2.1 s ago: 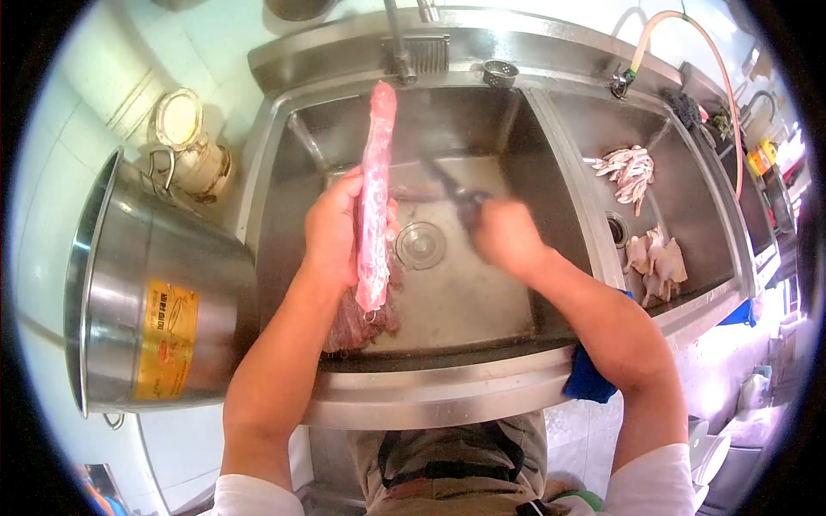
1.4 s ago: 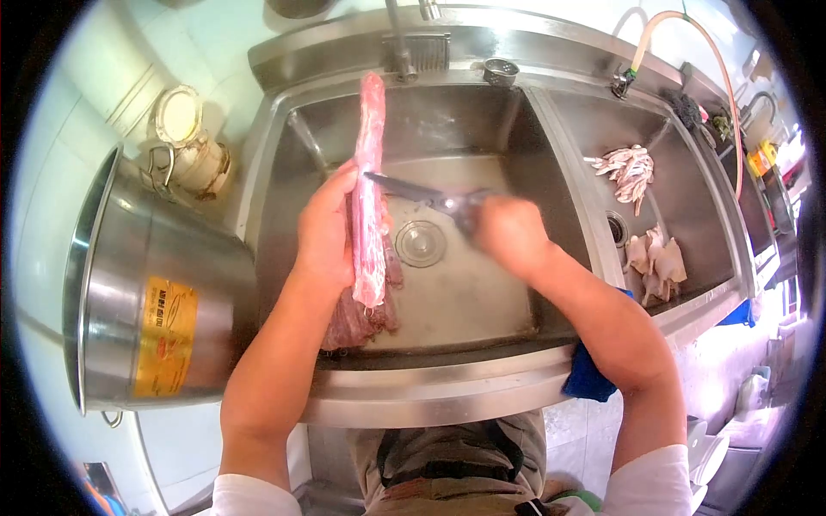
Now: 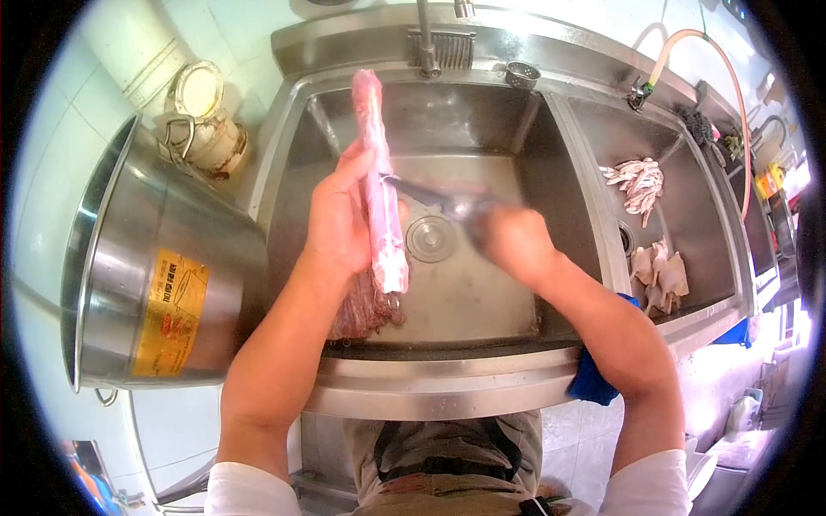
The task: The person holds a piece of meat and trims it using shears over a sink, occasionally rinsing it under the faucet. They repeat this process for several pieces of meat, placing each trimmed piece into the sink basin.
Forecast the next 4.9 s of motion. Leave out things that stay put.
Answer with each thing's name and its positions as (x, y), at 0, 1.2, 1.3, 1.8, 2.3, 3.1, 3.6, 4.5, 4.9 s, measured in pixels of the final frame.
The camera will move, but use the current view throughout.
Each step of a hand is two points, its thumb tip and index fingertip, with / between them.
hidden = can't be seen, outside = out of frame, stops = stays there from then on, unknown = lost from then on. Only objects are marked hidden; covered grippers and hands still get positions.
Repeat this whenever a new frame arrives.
black kitchen shears: (457, 205) (468, 198) (469, 195) (492, 239) (491, 273) (475, 184) (698, 167) (680, 195) (636, 228)
long pink raw duck neck: (379, 184) (397, 191) (398, 192) (383, 211) (376, 212) (403, 230) (454, 205) (595, 264) (595, 264)
left hand: (367, 155)/(374, 143) (385, 159)/(391, 145) (385, 157)/(389, 140) (376, 150)/(399, 156) (353, 143)/(379, 194) (412, 169)/(425, 183) (520, 179)/(509, 159) (573, 162)/(568, 160) (403, 300)/(389, 289)
right hand: (484, 234)/(494, 226) (484, 219)/(500, 217) (487, 219)/(502, 217) (510, 260)/(513, 256) (512, 277)/(515, 274) (493, 211)/(511, 202) (688, 179)/(676, 181) (674, 211)/(674, 218) (636, 242)/(633, 248)

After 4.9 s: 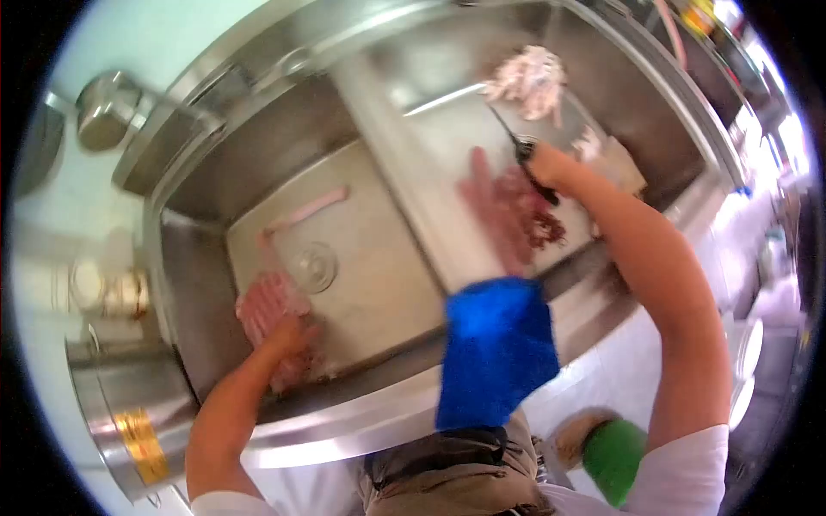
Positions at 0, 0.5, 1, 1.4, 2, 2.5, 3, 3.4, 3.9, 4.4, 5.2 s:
black kitchen shears: (521, 147) (511, 143) (497, 137) (483, 131) (256, 271) (279, 322) (285, 323) (282, 305) (282, 314) (276, 313) (277, 326)
long pink raw duck neck: hidden (281, 276) (290, 269) (331, 298) (237, 297) (200, 304) (204, 301) (199, 304) (194, 308) stops
left hand: (317, 334)/(305, 327) (301, 301)/(294, 296) (314, 280)/(287, 258) (324, 287)/(305, 269) (203, 268)/(231, 265) (173, 279)/(194, 279) (179, 275)/(195, 279) (174, 277)/(187, 275) (171, 281)/(183, 274) stops
right hand: (528, 166)/(531, 172) (495, 199)/(503, 203) (476, 243)/(483, 247) (467, 147)/(481, 158) (285, 301)/(295, 288) (308, 332)/(298, 311) (310, 331)/(308, 316) (299, 336)/(303, 333) (303, 321)/(304, 306) (298, 322)/(299, 307) (304, 345)/(309, 333)

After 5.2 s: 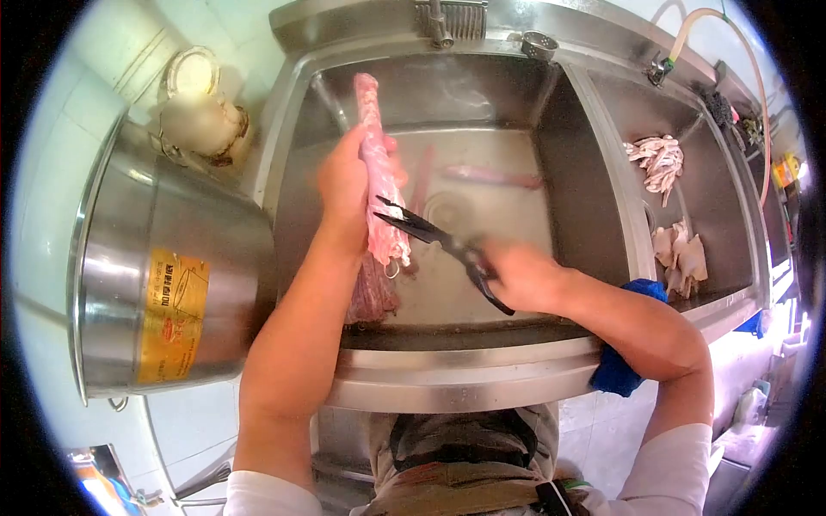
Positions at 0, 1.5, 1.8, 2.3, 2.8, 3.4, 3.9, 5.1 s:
black kitchen shears: (457, 248) (481, 270) (492, 251) (468, 226) (477, 242) (477, 241) (469, 241) (482, 241)
long pink raw duck neck: (379, 170) (417, 184) (399, 176) (372, 167) stops
left hand: (363, 128)/(383, 137) (434, 135)/(434, 148) (398, 124)/(414, 149) (359, 119)/(379, 128) (367, 116)/(384, 135) (369, 120)/(378, 125) (365, 116)/(381, 132) (356, 116)/(375, 136)
right hand: (485, 279)/(493, 269) (526, 280)/(530, 273) (534, 272)/(541, 261) (506, 254)/(511, 234) (514, 255)/(517, 251) (505, 248)/(520, 242) (497, 257)/(509, 240) (514, 252)/(524, 243)

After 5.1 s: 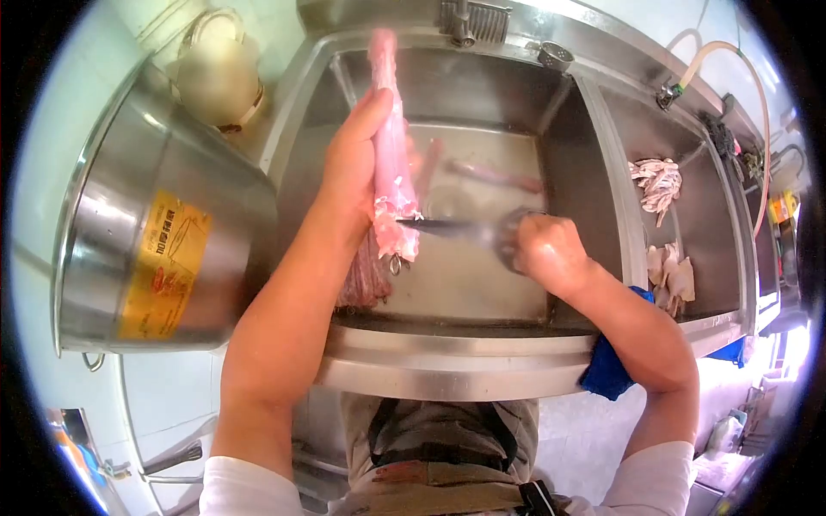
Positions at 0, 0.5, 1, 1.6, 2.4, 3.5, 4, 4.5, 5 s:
black kitchen shears: (484, 232) (478, 238) (488, 205) (490, 212) (474, 221) (469, 225) (484, 202) (472, 215) (471, 225)
long pink raw duck neck: (391, 146) (397, 145) (373, 131) (394, 152) (397, 154) (410, 160) stops
left hand: (383, 90)/(396, 113) (391, 94)/(398, 99) (381, 89)/(368, 83) (398, 99)/(402, 109) (395, 102)/(403, 127) (392, 107)/(417, 117) (398, 105)/(420, 129) (401, 105)/(422, 111) (404, 106)/(425, 121)
right hand: (514, 246)/(526, 238) (507, 249)/(517, 240) (513, 229)/(526, 217) (516, 230)/(524, 223) (507, 246)/(515, 230) (492, 252)/(503, 225) (501, 240)/(505, 232) (498, 240)/(506, 229) (492, 239)/(507, 228)

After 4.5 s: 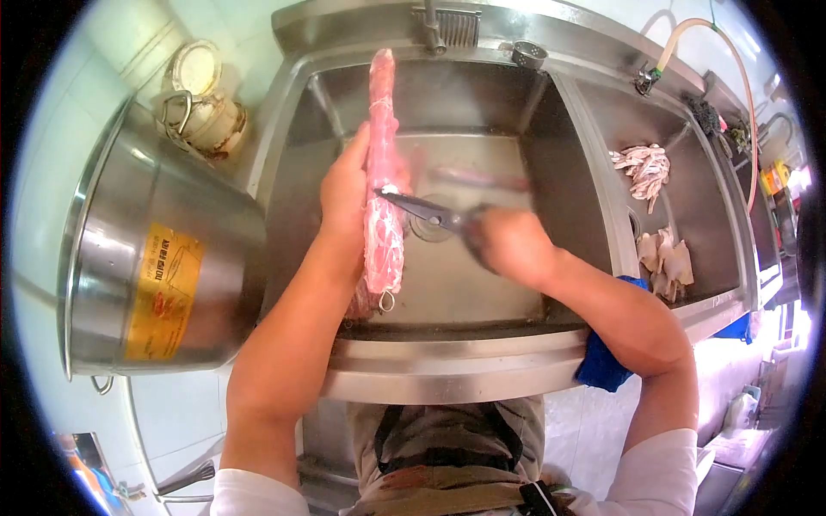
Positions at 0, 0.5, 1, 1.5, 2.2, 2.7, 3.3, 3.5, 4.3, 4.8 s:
black kitchen shears: (454, 221) (454, 231) (450, 229) (472, 220) (460, 238) (458, 243) (456, 231) (460, 219) (458, 233) (444, 248)
long pink raw duck neck: (382, 172) (381, 172) (379, 175) (376, 172) (379, 176) (376, 175) (376, 177) (379, 186) (370, 178) (364, 177)
left hand: (370, 122)/(393, 126) (373, 123)/(395, 135) (365, 121)/(391, 132) (368, 119)/(392, 137) (370, 123)/(390, 140) (363, 117)/(382, 132) (368, 122)/(389, 137) (369, 123)/(389, 137) (369, 127)/(376, 137) (364, 121)/(376, 135)
right hand: (482, 243)/(489, 231) (475, 243)/(490, 231) (483, 248)/(490, 229) (483, 250)/(491, 244) (493, 253)/(501, 244) (484, 254)/(496, 244) (480, 244)/(493, 233) (491, 245)/(499, 235) (500, 249)/(493, 243) (469, 276)/(480, 269)

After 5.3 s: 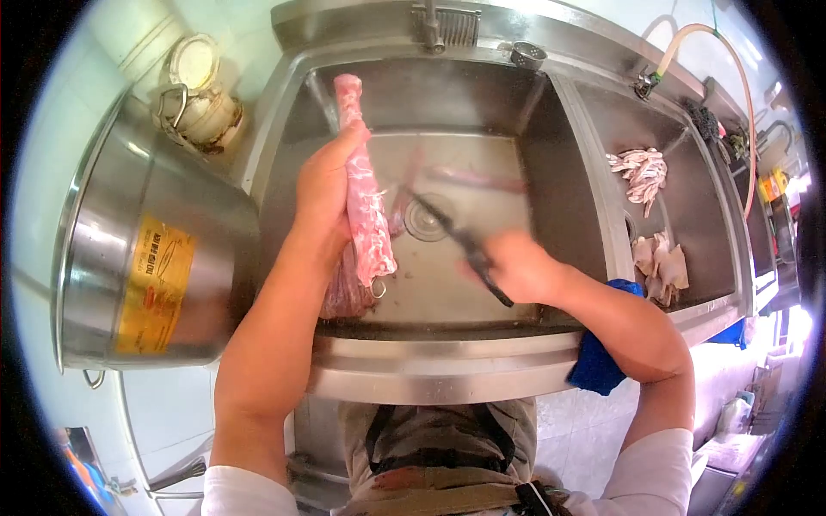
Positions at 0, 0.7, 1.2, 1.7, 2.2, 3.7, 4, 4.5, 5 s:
black kitchen shears: (461, 239) (445, 228) (447, 222) (450, 217) (474, 192) (459, 207) (453, 214) (457, 205) (451, 206)
long pink raw duck neck: (361, 179) (373, 180) (368, 178) (381, 184) (385, 194) (391, 125) (388, 131) (395, 134) (400, 136)
left hand: (361, 123)/(370, 138) (370, 120)/(386, 139) (358, 113)/(380, 132) (357, 122)/(388, 131) (366, 136)/(393, 153) (372, 136)/(393, 150) (368, 135)/(388, 148) (378, 140)/(397, 153) (374, 135)/(414, 139)
right hand: (481, 268)/(477, 255) (471, 246)/(483, 232) (478, 242)/(487, 227) (479, 241)/(486, 224) (469, 227)/(484, 229) (489, 230)/(502, 218) (480, 236)/(492, 223) (477, 232)/(489, 223) (477, 229)/(488, 212)

